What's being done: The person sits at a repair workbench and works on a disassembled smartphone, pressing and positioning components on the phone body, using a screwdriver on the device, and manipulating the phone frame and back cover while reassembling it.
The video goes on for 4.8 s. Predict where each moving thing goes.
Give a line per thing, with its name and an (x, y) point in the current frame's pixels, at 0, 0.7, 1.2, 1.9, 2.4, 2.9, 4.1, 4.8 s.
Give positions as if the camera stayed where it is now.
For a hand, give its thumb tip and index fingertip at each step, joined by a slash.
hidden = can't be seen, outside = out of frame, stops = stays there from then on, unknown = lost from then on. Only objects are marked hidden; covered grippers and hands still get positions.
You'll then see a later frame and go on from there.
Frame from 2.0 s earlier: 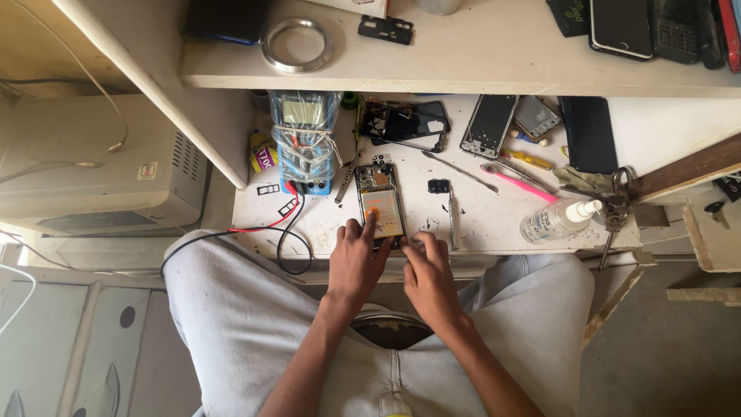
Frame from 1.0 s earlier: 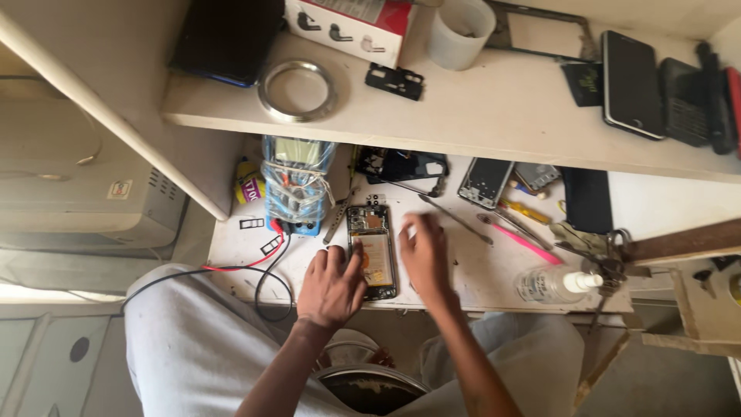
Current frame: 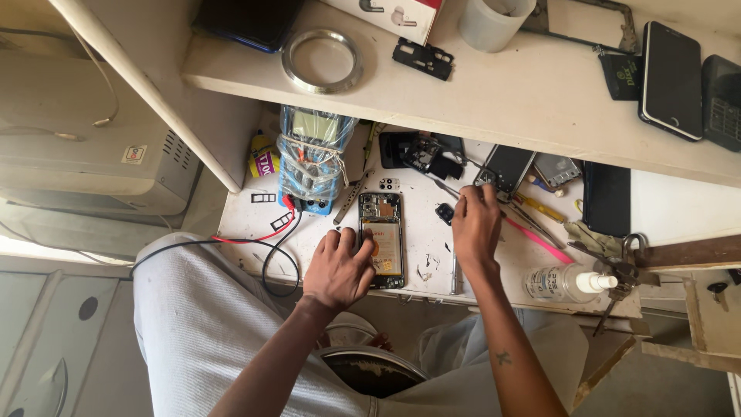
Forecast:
opened smartphone body with exposed battery: (382, 240) (379, 236) (373, 238) (350, 254) (371, 243) stops
left hand: (369, 267)/(368, 237) (358, 248)/(364, 227) (359, 242)/(352, 235) (351, 254)/(329, 242) (375, 250)/(369, 241) (364, 241)/(360, 226) (367, 264)/(366, 234) (361, 263)/(359, 251)
right hand: (463, 198)/(463, 194) (362, 276)/(400, 241) (355, 279)/(388, 245) (382, 265)/(380, 257) (405, 258)/(400, 249) (390, 269)/(394, 250) (374, 274)/(393, 247) (371, 274)/(390, 250)

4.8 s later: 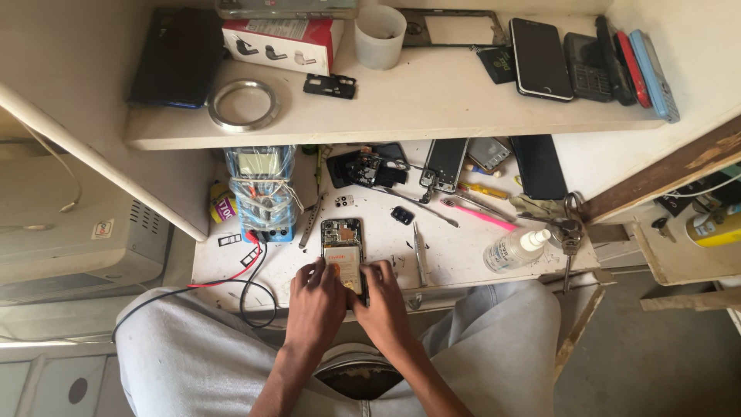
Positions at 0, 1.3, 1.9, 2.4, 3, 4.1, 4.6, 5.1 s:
small black camera lens cover: (402, 215) (365, 242) (355, 249) (354, 258) (353, 249) (355, 245) (358, 247) (361, 243)
left hand: (336, 284)/(332, 273) (328, 267)/(322, 240) stops
right hand: (348, 292)/(361, 265) (359, 249)/(371, 231) (355, 263)/(352, 236) (357, 255)/(356, 246) (362, 249)/(360, 246) (364, 246)/(360, 246) (366, 246)/(360, 249) (369, 244)/(366, 245)

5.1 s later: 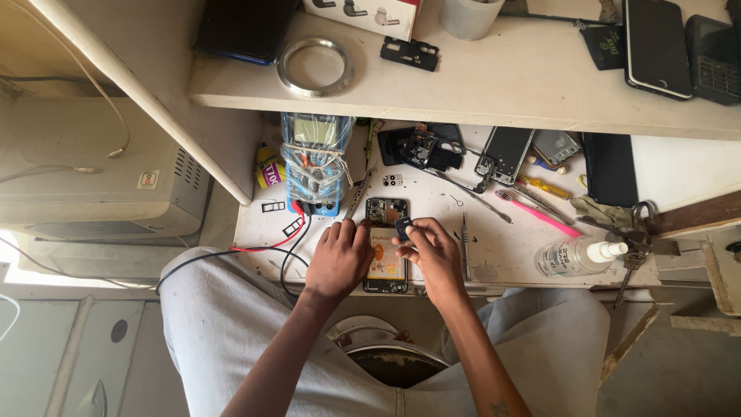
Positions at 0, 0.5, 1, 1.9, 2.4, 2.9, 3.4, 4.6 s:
small black camera lens cover: (404, 228) (401, 224) (404, 222) (403, 239) (406, 234) (402, 238) (401, 227) (377, 207)
right hand: (412, 230)/(409, 231) (411, 231)/(407, 219) (412, 229)/(410, 220) (410, 234)/(410, 221) (401, 242)/(407, 218) (395, 251)/(405, 224) (397, 239)/(403, 211) (379, 221)/(379, 197)

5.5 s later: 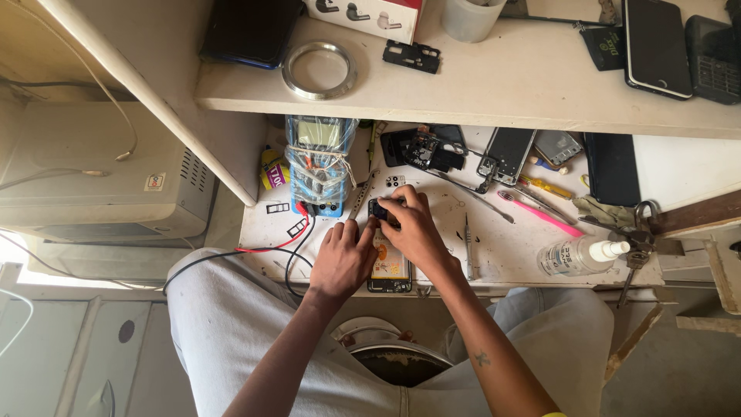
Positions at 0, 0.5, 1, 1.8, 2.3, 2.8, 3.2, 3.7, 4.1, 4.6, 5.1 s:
left hand: (373, 247)/(371, 217) (374, 247)/(371, 216) (375, 247)/(370, 212) (376, 246)/(371, 211) (372, 246)/(369, 210) (374, 242)/(376, 204) (374, 240)/(375, 202) (378, 213)/(378, 193) (379, 211)/(378, 194) (377, 213)/(378, 190) (373, 219)/(372, 192)
right hand: (381, 225)/(378, 201) (385, 224)/(379, 202) (383, 224)/(381, 206) (390, 224)/(386, 201) (379, 257)/(387, 227) stops

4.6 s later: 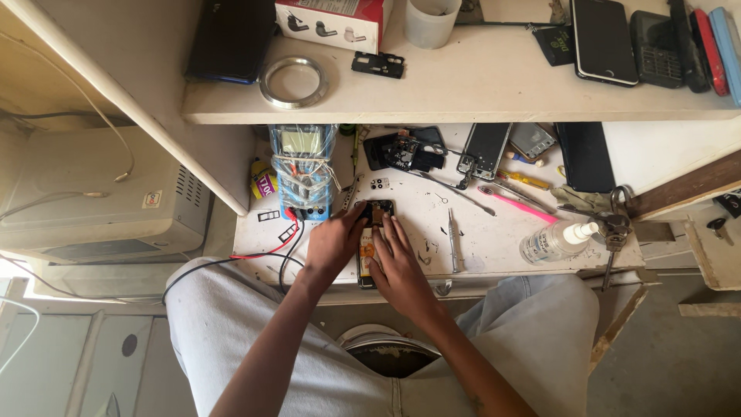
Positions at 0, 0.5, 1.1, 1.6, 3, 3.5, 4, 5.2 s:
small black camera lens cover: (365, 213) (366, 214) (362, 214) (361, 215) (351, 206) (338, 207) stops
left hand: (367, 218)/(367, 196) (364, 224)/(362, 198) (371, 221)/(358, 196) (367, 224)/(355, 190) (362, 214)/(344, 196) (343, 216)/(343, 210) (344, 230)/(337, 207) (362, 237)/(354, 229)
right hand: (370, 260)/(375, 230) (368, 260)/(375, 229) (369, 261)/(375, 231) (369, 261)/(375, 228) (369, 263)/(374, 230) (366, 263)/(372, 231) (365, 262)/(371, 230) (395, 251)/(395, 237)

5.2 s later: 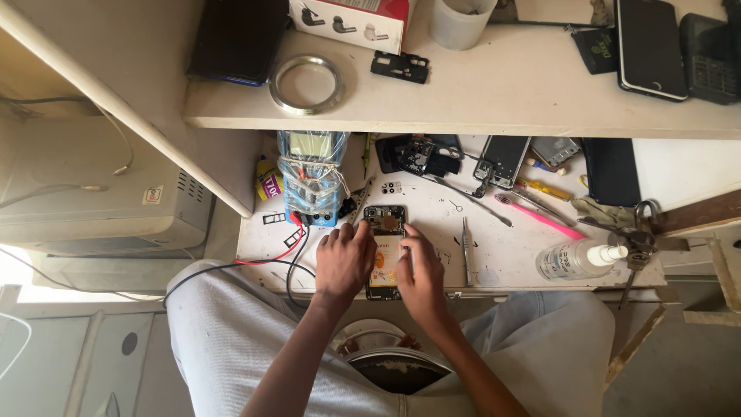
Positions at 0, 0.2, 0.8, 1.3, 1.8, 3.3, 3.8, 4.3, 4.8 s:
left hand: (371, 236)/(363, 228) (371, 237)/(362, 215) (370, 240)/(369, 210) (370, 235)/(366, 206) (368, 229)/(354, 235) (368, 231)/(358, 224) stops
right hand: (404, 252)/(404, 238) (415, 250)/(411, 227) (401, 251)/(398, 222) (405, 241)/(400, 226) (422, 232)/(411, 226) (404, 245)/(404, 230) (405, 243)/(404, 230) (406, 242)/(405, 230) (466, 200)/(462, 190)

